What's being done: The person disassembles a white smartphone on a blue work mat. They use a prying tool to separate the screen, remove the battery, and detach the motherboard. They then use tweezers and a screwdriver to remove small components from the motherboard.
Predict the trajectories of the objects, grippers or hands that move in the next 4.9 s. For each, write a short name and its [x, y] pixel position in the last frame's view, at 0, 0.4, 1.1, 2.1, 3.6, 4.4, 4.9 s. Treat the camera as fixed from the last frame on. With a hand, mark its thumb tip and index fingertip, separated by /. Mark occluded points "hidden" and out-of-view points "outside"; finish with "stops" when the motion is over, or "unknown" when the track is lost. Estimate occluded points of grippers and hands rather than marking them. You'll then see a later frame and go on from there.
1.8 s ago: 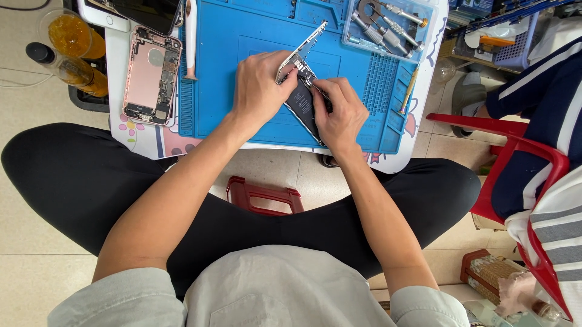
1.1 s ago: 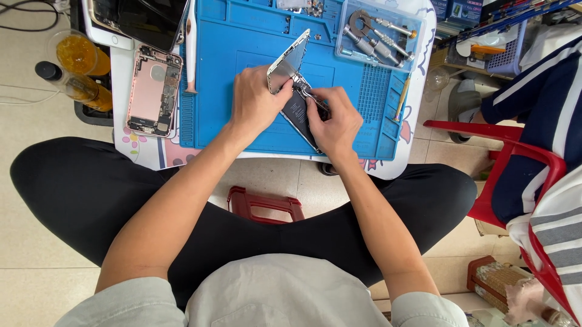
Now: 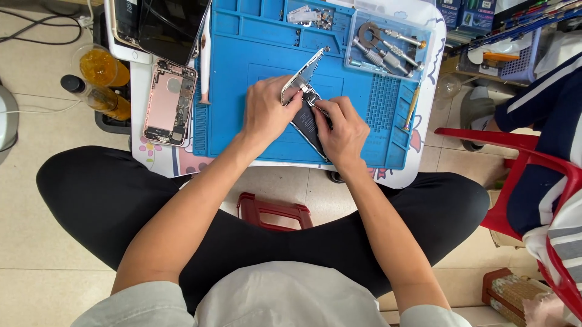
white phone screen assembly: [304, 74] [294, 71] [329, 140] [353, 92] [316, 91] stops
open silver phone body: [311, 125] [314, 125] [319, 117] [295, 130] [275, 130] [274, 127] [268, 128]
black phone battery: [307, 127] [311, 127] hidden [301, 136] [278, 138] [276, 136] [270, 136]
curved metal tweezers: [322, 111] [344, 108] [370, 114] stops
left hand: [301, 89]/[292, 101] [295, 85]/[285, 103] [318, 123]/[330, 105] [287, 153]/[290, 113] [264, 149]/[268, 126] [264, 148]/[263, 125] [247, 148]/[243, 125]
right hand: [317, 104]/[317, 104] [335, 99]/[336, 98] [317, 165]/[336, 120] [379, 109]/[379, 105] [285, 143]/[298, 126] [281, 151]/[299, 124] [280, 152]/[301, 124]

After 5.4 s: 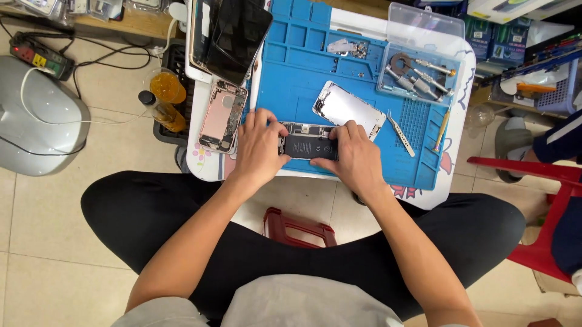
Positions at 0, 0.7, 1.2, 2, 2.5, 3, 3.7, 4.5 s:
white phone screen assembly: [349, 110] [349, 110] [349, 110] [349, 110] [347, 111] [349, 115] [391, 136] [392, 134]
open silver phone body: [305, 141] [315, 140] [319, 143] [316, 146] [307, 144] [309, 149] [303, 110] [292, 108]
black phone battery: [308, 147] [321, 150] [453, 52] [434, 33] [439, 31] stops
left hand: [284, 159]/[282, 138] [289, 162]/[288, 140] [317, 167]/[332, 129] [309, 163]/[328, 138] [283, 156]/[305, 128] [299, 148]/[307, 145] [299, 82]/[287, 48] [318, 109]/[320, 83]
right hand: [314, 164]/[334, 139] [339, 154]/[336, 148] [476, 57]/[487, 47] [456, 38]/[457, 27] [360, 119]/[363, 101] [357, 142]/[373, 111] [405, 133]/[409, 134] [410, 134]/[410, 127]

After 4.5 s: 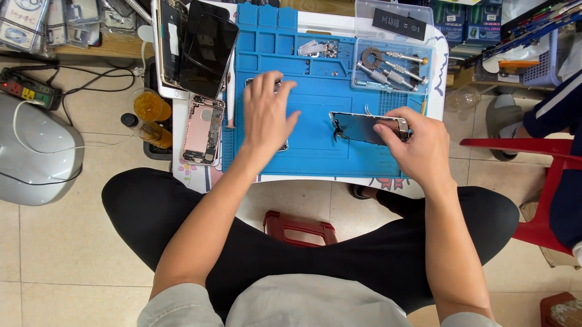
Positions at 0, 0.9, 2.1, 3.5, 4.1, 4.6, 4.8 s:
white phone screen assembly: [368, 128] [360, 127] [323, 120] [327, 121] [323, 119] stops
open silver phone body: [267, 114] [248, 109] stops
thick gray screwdriver: [398, 79] [398, 79] [398, 79] [359, 96] [342, 106] [327, 107] [323, 111]
left hand: [294, 112]/[292, 86] [288, 119]/[294, 96] [320, 121]/[319, 117] [320, 122]/[324, 119] stops
right hand: [383, 127]/[382, 121] [373, 126]/[372, 123] [417, 82]/[411, 80] [341, 102]/[343, 95] [327, 114]/[328, 106] [317, 116]/[325, 84] [320, 116]/[319, 94]

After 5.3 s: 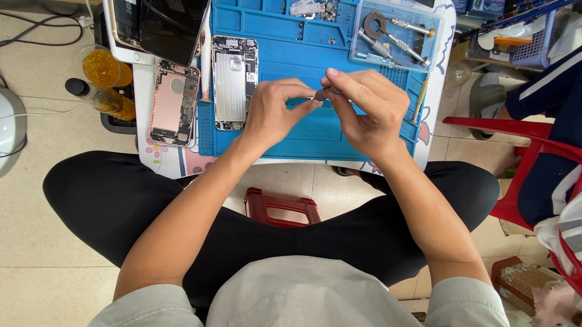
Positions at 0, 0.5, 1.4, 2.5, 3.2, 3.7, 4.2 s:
thick gray screwdriver: [327, 94] [323, 94] [323, 93] [326, 94] [347, 81] [420, 31] [397, 43]
right hand: [328, 84]/[322, 73] [321, 91]/[319, 77] [323, 88]/[323, 78] [322, 96]/[319, 78] [332, 89]/[358, 55] [417, 25]/[427, 19] [398, 45]/[401, 38]

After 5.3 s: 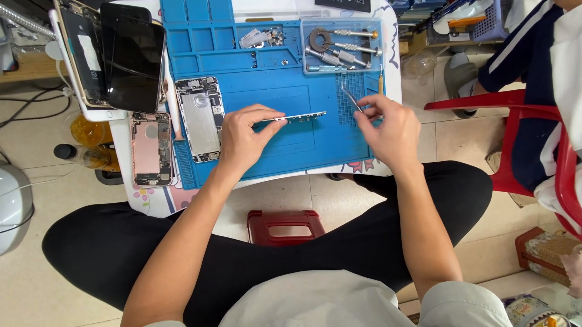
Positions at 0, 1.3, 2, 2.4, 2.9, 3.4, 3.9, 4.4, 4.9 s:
curved metal tweezers: [356, 103] hidden [345, 89] [389, 84] [356, 113] [300, 124] [302, 125] [308, 126] [309, 126]
thin gold screwdriver: [380, 85] [350, 87] [333, 101] [330, 96] stops
right hand: [359, 114]/[360, 107] [351, 80]/[356, 69] [335, 86]/[344, 81] [390, 75]/[372, 84] [327, 111]/[330, 108] [293, 126]/[293, 124] stops

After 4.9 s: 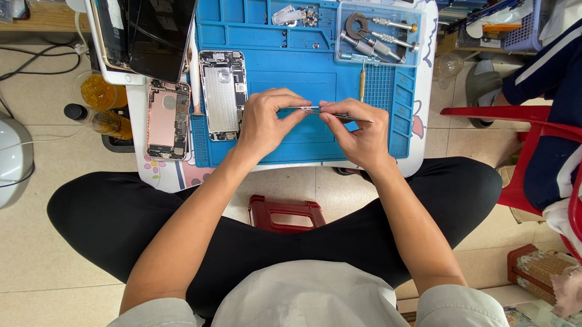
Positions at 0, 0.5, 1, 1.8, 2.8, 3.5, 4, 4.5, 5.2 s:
curved metal tweezers: [342, 115] [342, 114] [342, 114] [444, 101] [431, 89] [432, 90] [431, 90] [439, 90] [381, 111]
right hand: [321, 112]/[321, 111] [322, 111]/[321, 111] [322, 111]/[320, 112] [428, 95]/[424, 95] [420, 83]/[417, 87] [420, 84]/[418, 87] [419, 84]/[416, 88] [425, 84]/[423, 87] [388, 110]/[380, 101]

